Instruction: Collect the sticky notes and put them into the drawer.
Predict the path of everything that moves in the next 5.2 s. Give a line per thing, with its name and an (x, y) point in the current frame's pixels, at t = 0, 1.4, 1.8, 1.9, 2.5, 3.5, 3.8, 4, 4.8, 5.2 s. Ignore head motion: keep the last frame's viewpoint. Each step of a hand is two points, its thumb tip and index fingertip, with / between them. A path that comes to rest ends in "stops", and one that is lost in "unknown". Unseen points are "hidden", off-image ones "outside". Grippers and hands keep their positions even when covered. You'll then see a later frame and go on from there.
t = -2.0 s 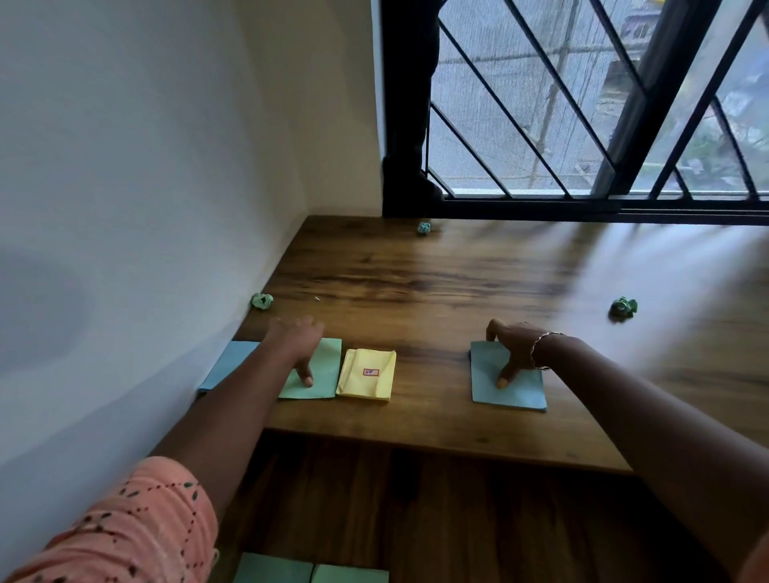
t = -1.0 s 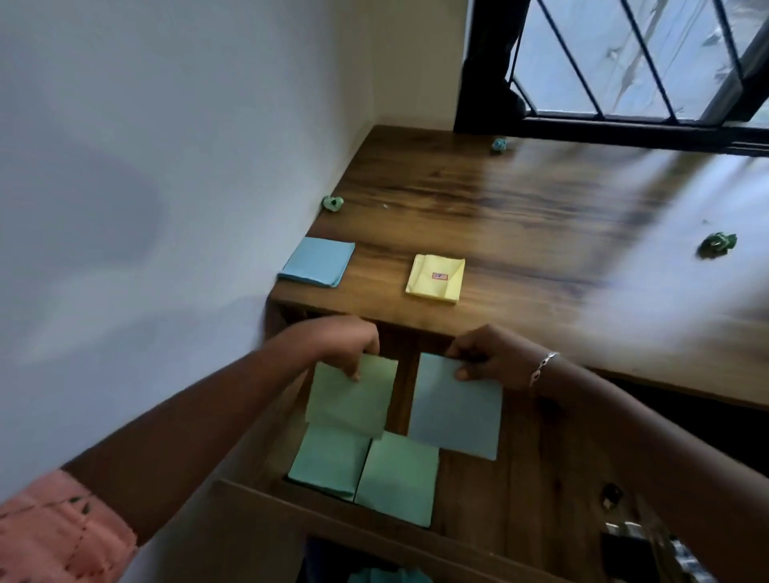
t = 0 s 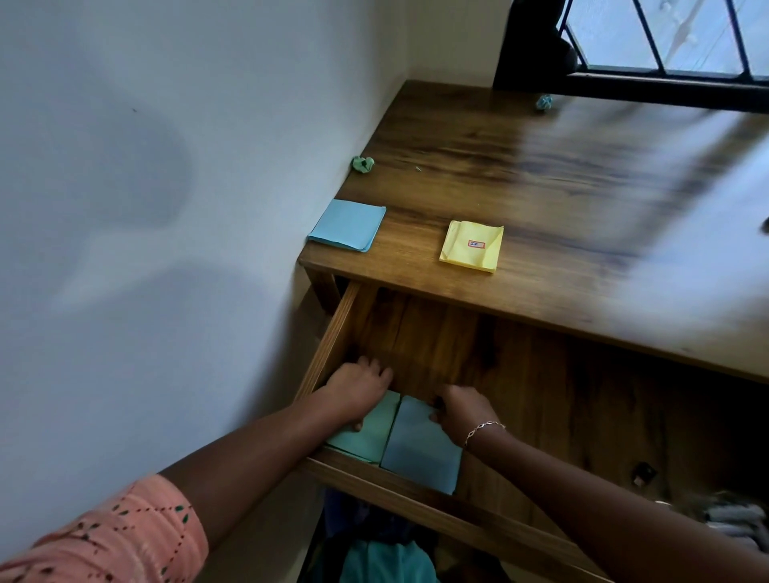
blue sticky note pad: (347, 225) (362, 228) (362, 226) (361, 225) (361, 255) (381, 387) (376, 412) (373, 424) (370, 425) (362, 424)
yellow sticky note pad: (472, 245) (472, 244) (469, 243) (469, 243) (472, 257) (442, 419) (428, 440) (425, 447) (420, 452) (425, 454)
left hand: (356, 415)/(384, 365) (348, 245)/(365, 200) (342, 250)/(373, 194) (345, 250)/(371, 198) (356, 290)/(380, 219) (378, 398)/(397, 358) (369, 430)/(400, 387) (382, 412)/(406, 378) (375, 442)/(411, 388) (424, 424)/(434, 376)
right hand: (431, 408)/(433, 396) (470, 262)/(475, 223) (461, 266)/(467, 217) (460, 266)/(468, 215) (460, 284)/(469, 221) (429, 446)/(425, 365) (421, 462)/(417, 394) (416, 464)/(419, 403) (421, 445)/(428, 404) (462, 406)/(464, 381)

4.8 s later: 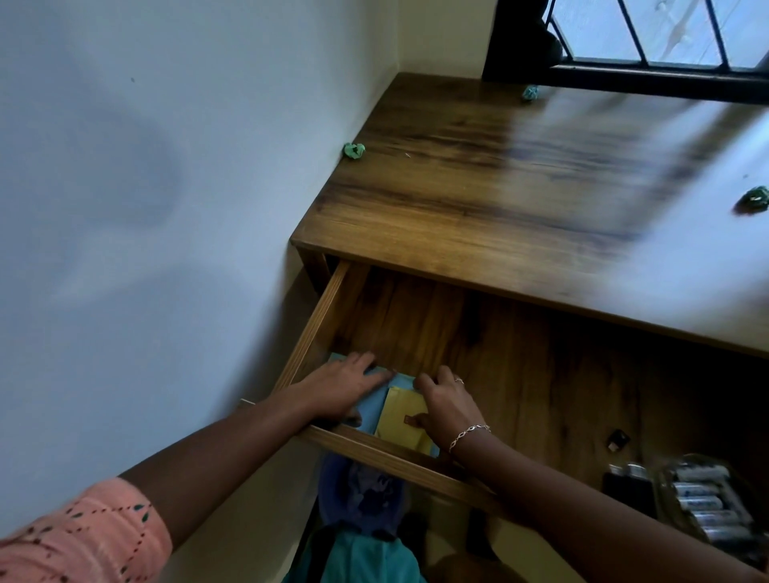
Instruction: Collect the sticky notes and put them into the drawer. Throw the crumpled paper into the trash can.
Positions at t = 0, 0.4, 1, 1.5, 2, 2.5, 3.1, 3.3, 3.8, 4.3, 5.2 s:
wooden drawer: (517, 406) (517, 406) (523, 407) (516, 402) (521, 371) (514, 346) (500, 337) (493, 338) stops
left hand: (363, 413)/(398, 362) (409, 392)/(420, 349) (531, 459)/(525, 411) (521, 467)/(507, 427) (528, 416)/(537, 333) (505, 348)/(523, 281) (532, 291)/(533, 274) (537, 281)/(531, 278) (571, 328)/(554, 260) outside/(726, 272) outside
right hand: (407, 414)/(414, 377) (445, 375)/(448, 353) (524, 442)/(521, 402) (526, 477)/(518, 442) (515, 402)/(529, 345) (534, 333)/(554, 275) (544, 297)/(550, 275) (547, 294)/(550, 277) (541, 313)/(556, 273) (715, 302)/(704, 297) outside

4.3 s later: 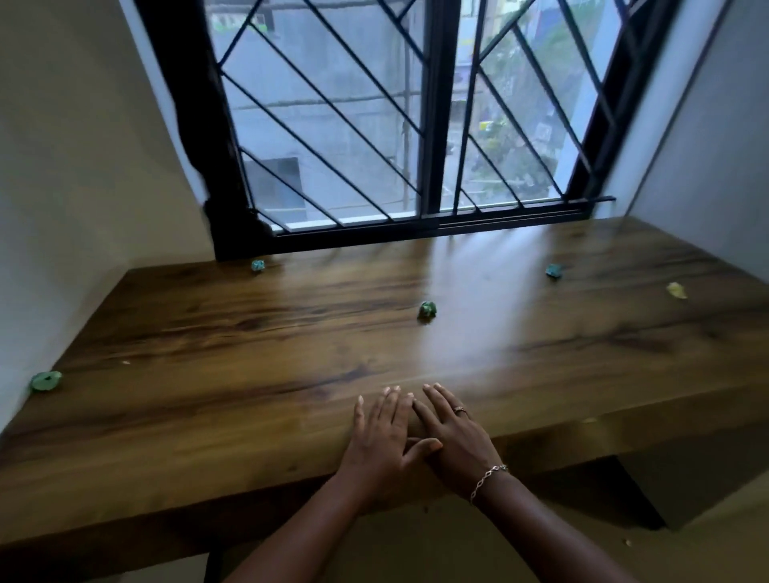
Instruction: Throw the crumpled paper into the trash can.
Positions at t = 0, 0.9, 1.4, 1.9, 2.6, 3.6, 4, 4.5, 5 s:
crumpled yellow paper: (676, 290) (676, 290) (668, 286) (660, 283) (570, 270) (227, 574) outside hidden hidden
crumpled blue paper: (554, 272) (554, 272) (554, 272) (554, 270) hidden outside outside hidden hidden
left hand: (439, 435)/(410, 388) (635, 359)/(601, 321) (628, 308)/(587, 287) (575, 276)/(563, 254) (537, 285)/(533, 281) outside outside outside (99, 412)/(99, 406)
right hand: (402, 425)/(410, 411) (644, 338)/(639, 323) (679, 296)/(654, 276) (655, 284)/(643, 278) (556, 283)/(564, 268) outside/(210, 582) outside outside (296, 360)/(287, 349)

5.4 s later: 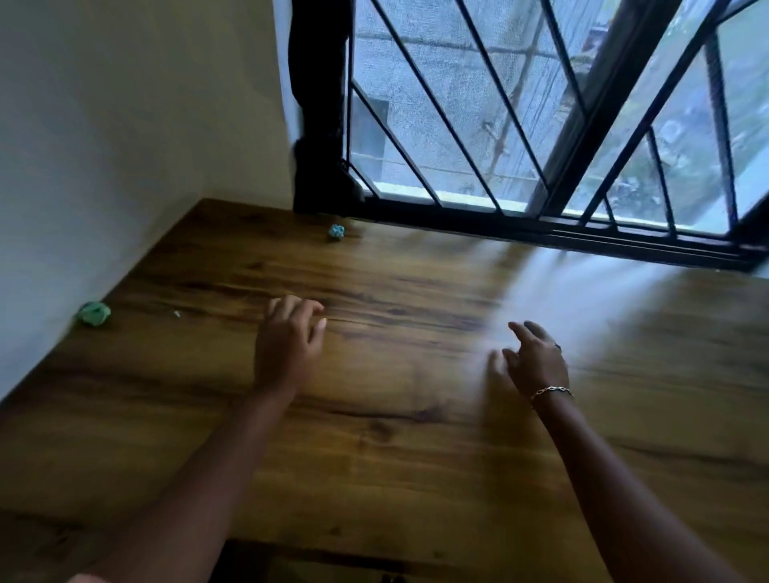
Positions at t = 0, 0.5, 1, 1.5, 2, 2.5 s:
crumpled green paper ball: (509, 329) (489, 308) (436, 294) (389, 282) (341, 270) (301, 314)
small crumpled blue paper ball: (336, 231) (336, 231) (336, 231) (341, 247) (348, 268) (314, 313)
crumpled light green paper: (94, 313) (94, 313) (103, 311) (111, 311) (120, 310) (128, 355)
left hand: (319, 320)/(316, 314) (336, 304)/(333, 295) (155, 311)/(133, 301) unknown
right hand: (510, 350)/(512, 324) (478, 312)/(469, 303) (355, 230)/(335, 213) unknown

